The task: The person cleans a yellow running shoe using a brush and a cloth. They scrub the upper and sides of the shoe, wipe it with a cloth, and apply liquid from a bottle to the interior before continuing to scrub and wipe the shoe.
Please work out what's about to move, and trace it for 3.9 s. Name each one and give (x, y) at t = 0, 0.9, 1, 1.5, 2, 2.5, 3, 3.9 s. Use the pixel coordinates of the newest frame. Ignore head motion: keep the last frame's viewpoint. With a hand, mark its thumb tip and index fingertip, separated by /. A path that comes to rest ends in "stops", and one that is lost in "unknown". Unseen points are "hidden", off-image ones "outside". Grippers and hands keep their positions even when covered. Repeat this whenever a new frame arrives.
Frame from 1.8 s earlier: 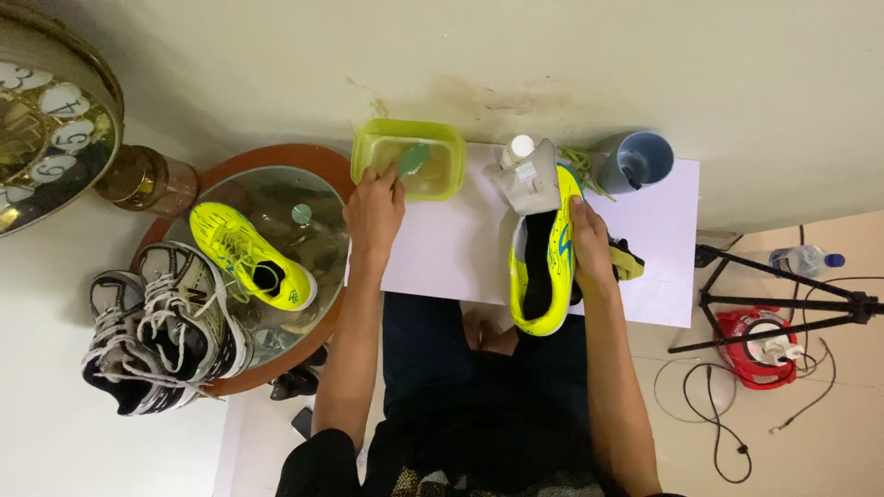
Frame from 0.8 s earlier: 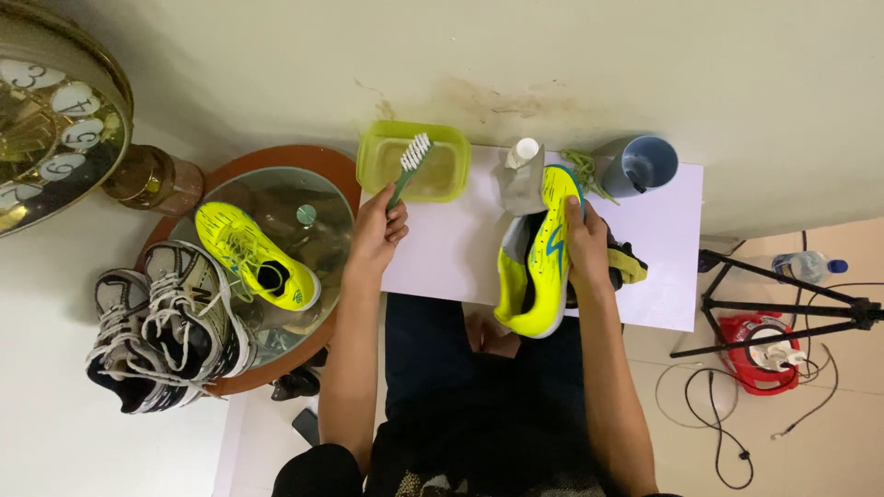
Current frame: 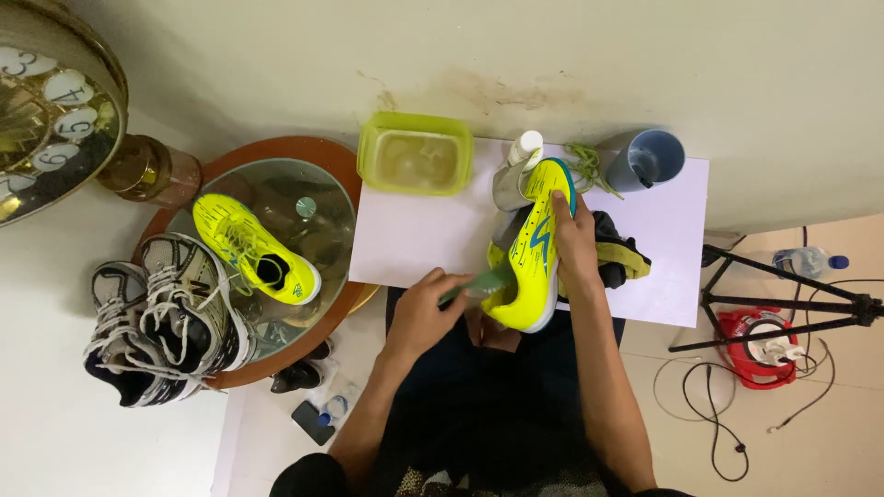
green scrub brush: (477, 286) (494, 236) (492, 244) (494, 229) (499, 225) (499, 226) (497, 229) hidden
left hand: (465, 292)/(474, 280) (501, 235)/(500, 234) (499, 245)/(497, 244) (494, 229)/(496, 231) (495, 234)/(501, 233) (486, 243)/(493, 229) (480, 247)/(484, 248) (519, 239)/(532, 225)
right hand: (557, 189)/(561, 185) (553, 187)/(546, 184) (551, 187)/(550, 183) (544, 189)/(554, 167) (543, 188)/(556, 165) (548, 187)/(559, 165) (545, 184)/(559, 162) (592, 181)/(562, 192)

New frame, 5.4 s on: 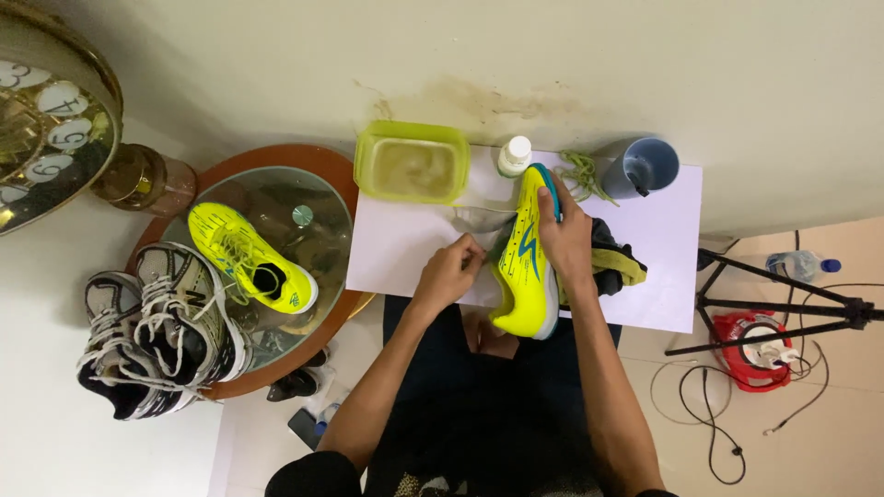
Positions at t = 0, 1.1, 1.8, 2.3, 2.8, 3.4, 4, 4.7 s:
green scrub brush: hidden (484, 246) (480, 281) (481, 260) (479, 294) (478, 293) (479, 289) (482, 248)
left hand: (481, 256)/(483, 255) (495, 239)/(494, 240) (475, 282)/(477, 281) (479, 258)/(480, 257) (477, 287)/(477, 287) (477, 286)/(479, 287) (472, 283)/(475, 283) (467, 247)/(470, 244)

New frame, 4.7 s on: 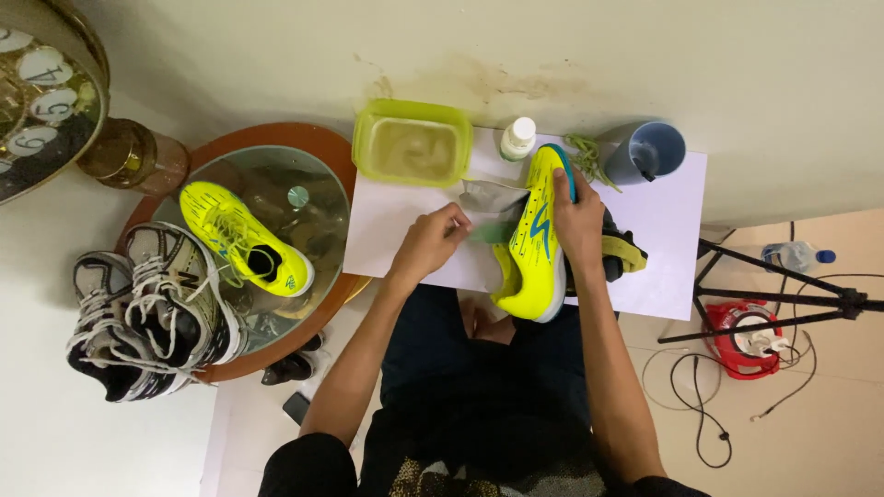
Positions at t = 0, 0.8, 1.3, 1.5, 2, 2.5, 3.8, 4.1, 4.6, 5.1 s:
green scrub brush: (482, 232) (481, 225) (481, 221) (473, 237) (482, 221) (492, 234) (487, 247) (449, 221) (416, 146) (407, 144)
left hand: (467, 231)/(469, 229) (470, 223)/(473, 221) (477, 223)/(476, 220) (463, 235)/(464, 235) (475, 218)/(476, 218) (485, 238)/(487, 236) (480, 248)/(480, 248) (423, 226)/(429, 222) (408, 164)/(401, 149) (392, 153)/(394, 157)

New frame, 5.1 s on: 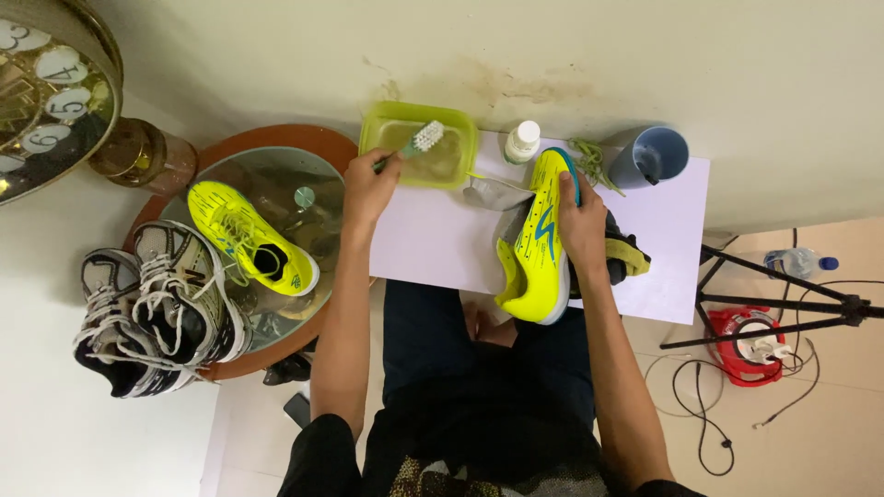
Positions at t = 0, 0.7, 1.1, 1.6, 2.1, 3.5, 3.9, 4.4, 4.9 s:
green scrub brush: (414, 145) (423, 167) (470, 235) (459, 254) (494, 238) (493, 226) (491, 226) (488, 239) (479, 250)
left hand: (400, 153)/(402, 158) (401, 184)/(404, 198) (447, 242)/(449, 254) (438, 258)/(437, 273) (490, 246)/(491, 239) (497, 236)/(491, 231) (497, 236)/(487, 228) (499, 254)/(490, 237) (480, 262)/(468, 251)
right hand: (562, 167)/(560, 168) (562, 168)/(559, 171) (561, 167)/(558, 170) (560, 168)/(557, 170) (554, 167)/(555, 170) (545, 165)/(556, 163) stops

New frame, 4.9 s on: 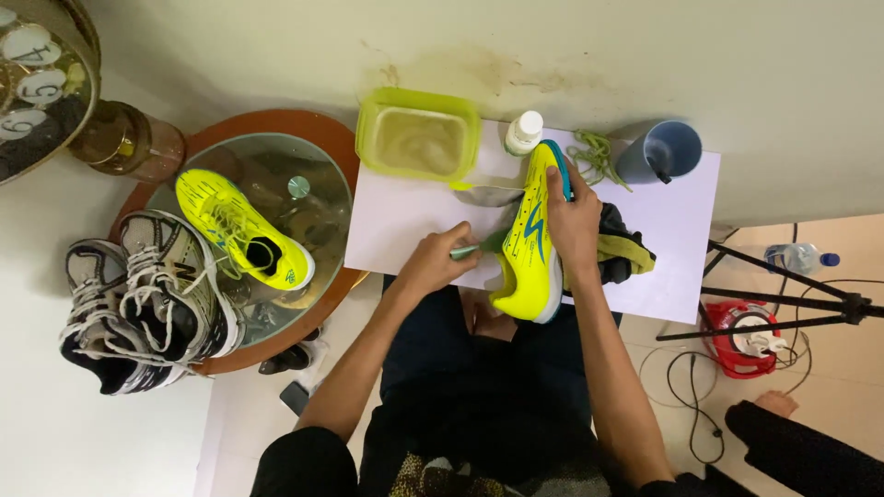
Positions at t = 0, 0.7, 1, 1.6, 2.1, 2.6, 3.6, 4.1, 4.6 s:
green scrub brush: (482, 247) (490, 234) (491, 217) (493, 241) (506, 233) (496, 275) (500, 221) stops
left hand: (483, 259)/(471, 247) (497, 252)/(488, 238) (497, 228)/(490, 215) (496, 256)/(489, 244) (508, 240)/(498, 241) (496, 281)/(485, 285) (492, 211)/(499, 214) (491, 244)/(499, 215) (494, 232)/(497, 204)

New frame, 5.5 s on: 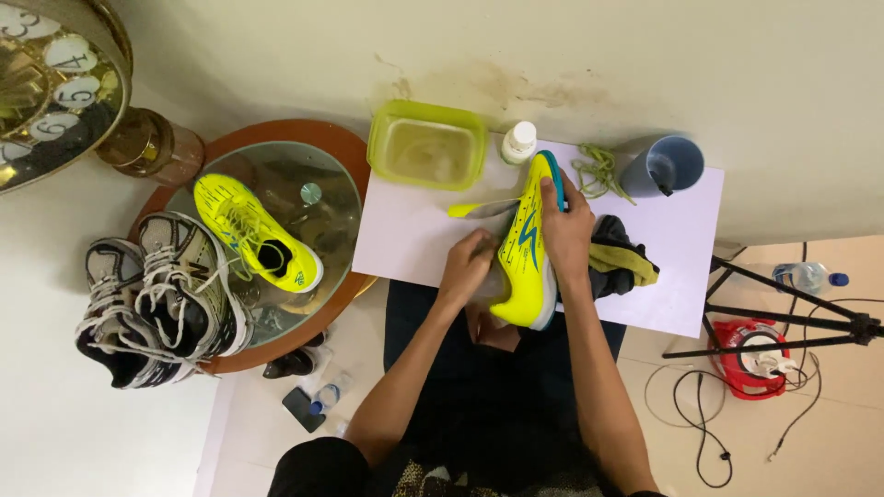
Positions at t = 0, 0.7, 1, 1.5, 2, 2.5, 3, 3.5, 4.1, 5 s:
neon yellow running shoe: (526, 246) (548, 247) (556, 247) (546, 247) (528, 247) (537, 246) (538, 247) (545, 246) (545, 245) (545, 252)
green scrub brush: hidden (505, 231) (454, 203) (414, 158) (399, 159) stops
black and yellow cloth: (619, 258) (619, 258) (619, 258) (619, 258) (619, 258) (619, 258) (619, 258) (606, 250) (602, 248) (567, 223)
left hand: (493, 249)/(499, 240) (486, 244)/(493, 255) (431, 230)/(443, 236) (403, 168)/(417, 181) (384, 178)/(395, 191) (369, 213)/(359, 226) (485, 215)/(498, 201) (507, 188)/(515, 181) (522, 185)/(521, 168) (530, 192)/(525, 176)
right hand: (548, 174)/(557, 170) (575, 177)/(561, 185) (591, 177)/(563, 199) (579, 184)/(566, 190) (554, 185)/(557, 185) (563, 186)/(568, 186) (564, 189)/(567, 187) (582, 258)/(605, 220) (602, 235)/(621, 204) (534, 242)/(531, 233)

